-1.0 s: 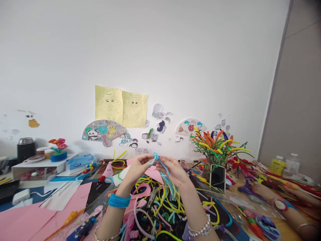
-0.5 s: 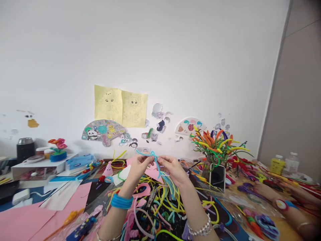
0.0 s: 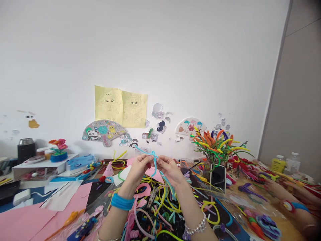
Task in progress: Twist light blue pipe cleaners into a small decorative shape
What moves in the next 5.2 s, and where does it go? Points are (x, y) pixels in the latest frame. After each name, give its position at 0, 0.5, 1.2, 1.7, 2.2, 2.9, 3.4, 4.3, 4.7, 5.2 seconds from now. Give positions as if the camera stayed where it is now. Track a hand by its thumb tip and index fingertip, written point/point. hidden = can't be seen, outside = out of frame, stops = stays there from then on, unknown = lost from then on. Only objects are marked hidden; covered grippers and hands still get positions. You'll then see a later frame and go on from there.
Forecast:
light blue pipe cleaner: (153, 156) (155, 163) (155, 173) (157, 171) (156, 157) (160, 156) (159, 157) (157, 160) (155, 161) (152, 163)
left hand: (154, 156)/(154, 162) (157, 166)/(155, 168) (153, 175)/(155, 175) (155, 173)/(157, 175) (156, 159)/(156, 162) (159, 159)/(159, 159) (156, 157)/(157, 160) (156, 163)/(157, 163) (154, 161)/(153, 164) (151, 163)/(150, 167)
right hand: (158, 160)/(156, 161) (158, 158)/(156, 162) (155, 166)/(157, 174) (157, 167)/(158, 171) (158, 159)/(156, 158) (161, 156)/(160, 157) (160, 158)/(159, 158) (159, 160)/(158, 161) (157, 161)/(157, 161) (154, 163)/(155, 163)

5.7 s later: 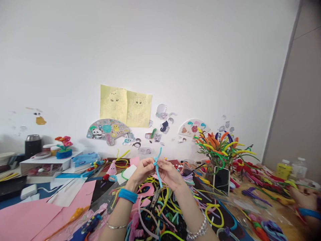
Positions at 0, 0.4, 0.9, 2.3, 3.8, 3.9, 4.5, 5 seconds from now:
light blue pipe cleaner: (155, 163) (154, 164) (156, 160) (159, 165) (160, 163) (160, 163) (160, 161) (162, 161)
left hand: (155, 165)/(154, 166) (153, 164)/(153, 168) (155, 160)/(152, 166) (159, 165)/(157, 171) (160, 162)/(159, 164) (161, 161)/(158, 163) (159, 159)/(159, 158) (162, 162)/(163, 166)
right hand: (157, 163)/(156, 162) (156, 164)/(156, 163) (157, 160)/(157, 160) (162, 166)/(160, 167) (161, 163)/(161, 166) (161, 163)/(161, 165) (162, 160)/(162, 161) (164, 160)/(162, 161)

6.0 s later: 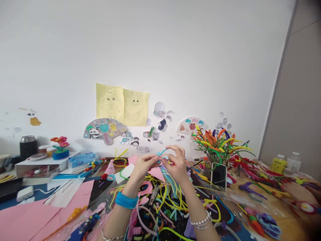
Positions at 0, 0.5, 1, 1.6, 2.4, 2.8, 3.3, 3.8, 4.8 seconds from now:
left hand: (161, 157)/(161, 157) (162, 157)/(162, 162) (156, 153)/(155, 153) (160, 159)/(158, 153) (162, 157)/(163, 158) (160, 158)/(162, 158) (159, 156)/(158, 159) (156, 154)/(155, 158) (160, 158)/(159, 156)

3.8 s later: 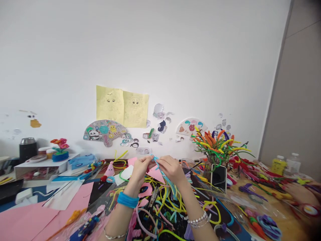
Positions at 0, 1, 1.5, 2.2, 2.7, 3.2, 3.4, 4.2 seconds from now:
light blue pipe cleaner: (155, 159) (158, 157) (157, 157) (158, 156) (157, 156) (160, 167) (157, 169) (153, 165)
left hand: (155, 155)/(154, 160) (160, 159)/(159, 158) (158, 160)/(159, 156) (156, 158)/(157, 157) (156, 155)/(156, 159) (159, 165)/(159, 170) (159, 169)/(158, 175) (156, 160)/(155, 162)
right hand: (160, 164)/(155, 162) (160, 156)/(160, 156) (159, 157)/(158, 158) (159, 157)/(159, 160) (158, 159)/(158, 159) (159, 163)/(160, 164) (159, 164)/(160, 165) (157, 165)/(154, 165)

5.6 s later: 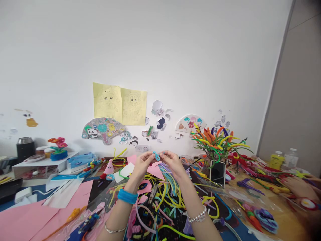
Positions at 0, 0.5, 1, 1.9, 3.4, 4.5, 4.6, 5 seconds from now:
right hand: (160, 155)/(160, 154) (163, 154)/(162, 155) (160, 155)/(160, 156) (161, 154)/(161, 157) (160, 156)/(157, 158) (156, 159)/(154, 158) (156, 160)/(154, 157) (157, 154)/(156, 157)

